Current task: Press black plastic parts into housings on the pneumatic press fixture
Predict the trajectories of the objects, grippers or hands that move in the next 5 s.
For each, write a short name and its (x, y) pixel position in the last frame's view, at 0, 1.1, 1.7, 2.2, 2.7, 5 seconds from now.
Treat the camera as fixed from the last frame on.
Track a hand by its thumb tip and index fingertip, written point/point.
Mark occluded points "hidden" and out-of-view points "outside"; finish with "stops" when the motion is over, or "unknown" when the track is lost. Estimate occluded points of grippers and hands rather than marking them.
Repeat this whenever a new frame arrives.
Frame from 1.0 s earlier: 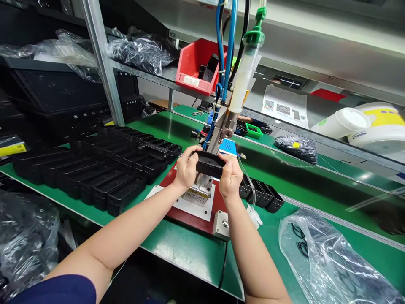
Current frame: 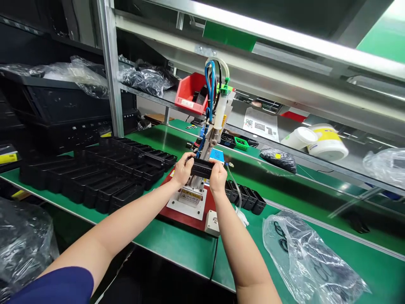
black plastic housing: (202, 169) (231, 242) (278, 194) (239, 166) (240, 177) (240, 177)
left hand: (191, 159)/(195, 157) (233, 227)/(222, 221) (187, 243)/(191, 239) unknown
right hand: (217, 164)/(208, 162) (205, 256)/(229, 235) (262, 202)/(268, 200) (235, 168)/(238, 169) (251, 180)/(254, 180) unknown

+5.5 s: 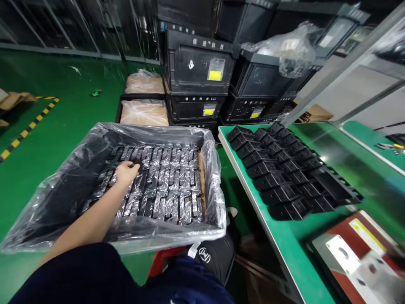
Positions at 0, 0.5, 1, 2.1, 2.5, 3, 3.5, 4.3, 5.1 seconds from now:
ribbed black plastic cover: (136, 171) (281, 263) outside outside outside outside outside outside outside
left hand: (141, 165)/(138, 167) (303, 239)/(290, 247) outside outside outside outside outside outside outside

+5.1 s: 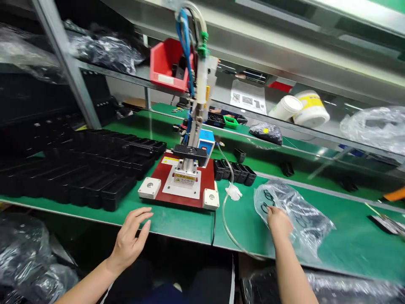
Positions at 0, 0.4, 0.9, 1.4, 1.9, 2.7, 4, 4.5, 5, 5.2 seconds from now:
black plastic housing: hidden hidden hidden hidden hidden hidden hidden hidden outside (301, 274)
left hand: (146, 222)/(151, 216) (158, 215)/(165, 210) (154, 211)/(160, 206) (164, 210)/(170, 205) (147, 200)/(150, 187) (154, 213)/(158, 205) unknown

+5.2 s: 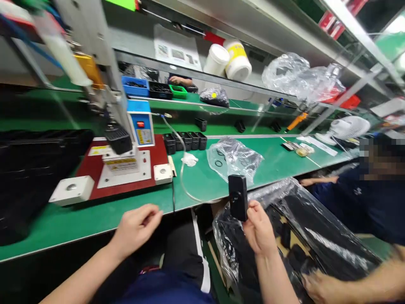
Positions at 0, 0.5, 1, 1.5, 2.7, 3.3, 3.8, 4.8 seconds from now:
ribbed black plastic cover: (118, 139) (118, 139) (118, 139) (118, 139) (123, 133) (125, 135) (120, 127) hidden
black plastic housing: (238, 198) (132, 199) (101, 204) (106, 172) (111, 122) (113, 124) (110, 118) hidden
left hand: (161, 214)/(158, 218) (137, 211)/(132, 185) (99, 213)/(105, 191) (79, 174)/(81, 157) (79, 112)/(91, 111) (82, 114)/(97, 115) (77, 105)/(93, 108) (149, 210)/(145, 198)
right hand: (249, 210)/(250, 206) (141, 217)/(144, 212) (115, 226)/(118, 196) (127, 180)/(133, 155) (127, 113)/(119, 113) (128, 116)/(123, 117) (128, 109)/(119, 110) (128, 187)/(132, 197)

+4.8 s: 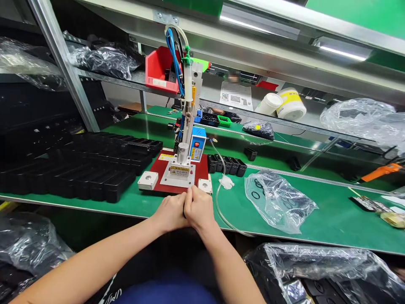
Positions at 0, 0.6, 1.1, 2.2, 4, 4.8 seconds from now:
black plastic housing: hidden (169, 191) (183, 191) (185, 200) (212, 147) hidden
left hand: (193, 214)/(191, 203) (179, 182)/(178, 180) (186, 181)/(186, 180) (189, 200)/(182, 186) unknown
right hand: (189, 189)/(187, 198) (185, 197)/(181, 182) (188, 208)/(193, 190) (190, 217)/(195, 199) (212, 146)/(216, 146) unknown

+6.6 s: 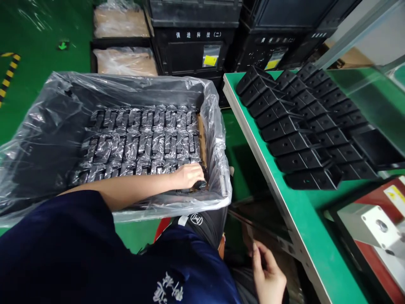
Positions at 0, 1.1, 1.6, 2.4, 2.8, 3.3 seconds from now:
black plastic cover in clear wrap: (199, 182) (187, 177) (190, 179) (183, 182) (176, 172) (181, 176)
left hand: (204, 177)/(200, 182) (182, 194)/(178, 195) (183, 189)/(179, 192) (182, 169)/(181, 174) (182, 158)/(177, 163) (179, 180)/(170, 181)

